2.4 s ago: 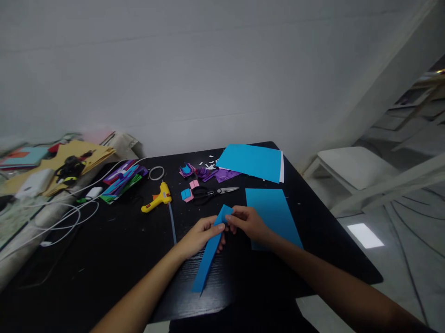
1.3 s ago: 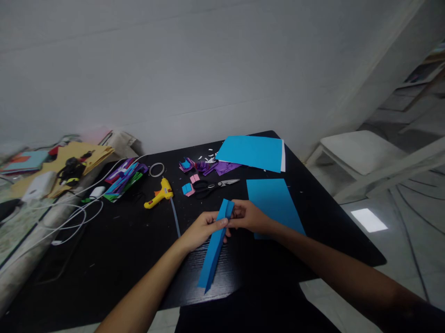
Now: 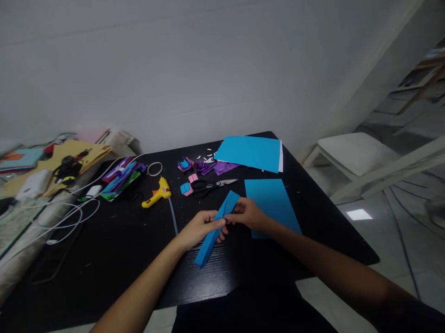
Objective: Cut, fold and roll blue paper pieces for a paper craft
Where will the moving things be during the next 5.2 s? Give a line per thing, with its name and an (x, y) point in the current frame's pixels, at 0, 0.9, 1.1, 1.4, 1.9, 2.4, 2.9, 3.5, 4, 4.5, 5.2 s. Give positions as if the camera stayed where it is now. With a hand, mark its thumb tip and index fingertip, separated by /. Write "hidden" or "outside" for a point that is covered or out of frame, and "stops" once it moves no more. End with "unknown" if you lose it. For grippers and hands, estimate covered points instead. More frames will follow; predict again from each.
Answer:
folded blue paper strip: (217, 228) (224, 211) (225, 213) (224, 213) (214, 224) (211, 231) (206, 241) (205, 247) (204, 250) stops
left hand: (226, 222)/(230, 224) (227, 223)/(221, 227) (229, 227)/(222, 227) (230, 230)/(223, 227) (227, 219)/(224, 222) stops
right hand: (223, 220)/(225, 215) (234, 190)/(236, 200) (232, 194)/(233, 196) (231, 195)/(234, 198) (225, 205)/(228, 204) (225, 207)/(226, 207) (224, 207)/(227, 206) (223, 211)/(225, 210) stops

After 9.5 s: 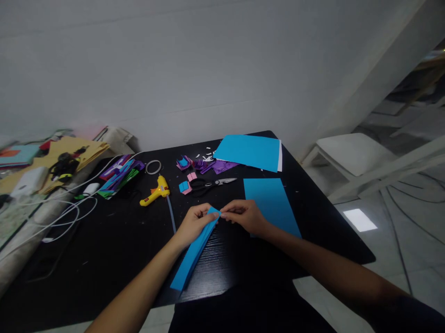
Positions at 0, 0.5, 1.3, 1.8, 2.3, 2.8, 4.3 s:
folded blue paper strip: (195, 249) (196, 249) (196, 250) (198, 251) (201, 255) (202, 254) (201, 245)

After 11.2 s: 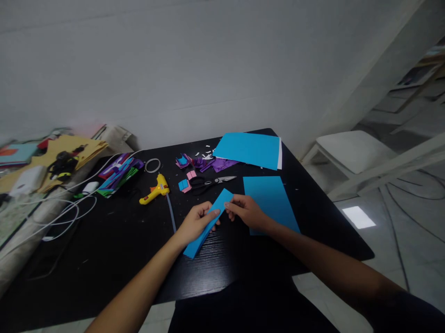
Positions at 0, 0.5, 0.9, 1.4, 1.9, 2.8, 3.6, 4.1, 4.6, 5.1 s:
folded blue paper strip: (209, 224) (209, 224) (209, 224) (210, 222) (212, 219) (215, 211) (219, 207) (217, 211) (219, 209) (216, 214)
right hand: (223, 204)/(228, 212) (223, 204)/(229, 211) (219, 211)/(226, 216) (221, 207)/(226, 214) (222, 204)/(228, 211) (225, 195)/(231, 204) (230, 194)/(238, 206) (221, 201)/(230, 217) (223, 200)/(229, 216) (221, 204)/(227, 218)

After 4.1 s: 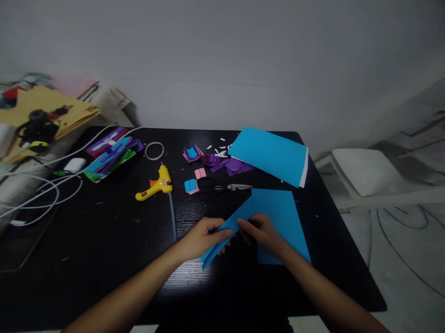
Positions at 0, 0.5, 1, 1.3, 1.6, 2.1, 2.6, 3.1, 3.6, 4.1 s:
folded blue paper strip: (229, 229) (232, 228) (228, 234) (227, 235) (227, 236) (242, 216) (242, 219) (243, 213) (261, 264) (249, 258)
left hand: (234, 231)/(231, 241) (236, 232)/(232, 238) (237, 231)/(232, 237) (234, 231)/(230, 239) (235, 233)/(231, 239) (235, 228)/(226, 236) (236, 231)/(228, 238) (225, 219)/(217, 224) (233, 232)/(227, 234) (235, 225)/(228, 232)
right hand: (237, 220)/(242, 237) (240, 221)/(241, 236) (238, 226)/(239, 239) (239, 224)/(240, 237) (239, 224)/(240, 235) (253, 211)/(253, 223) (241, 223)/(244, 235) (246, 216)/(244, 227) (243, 221)/(234, 231) (236, 236)/(234, 234)

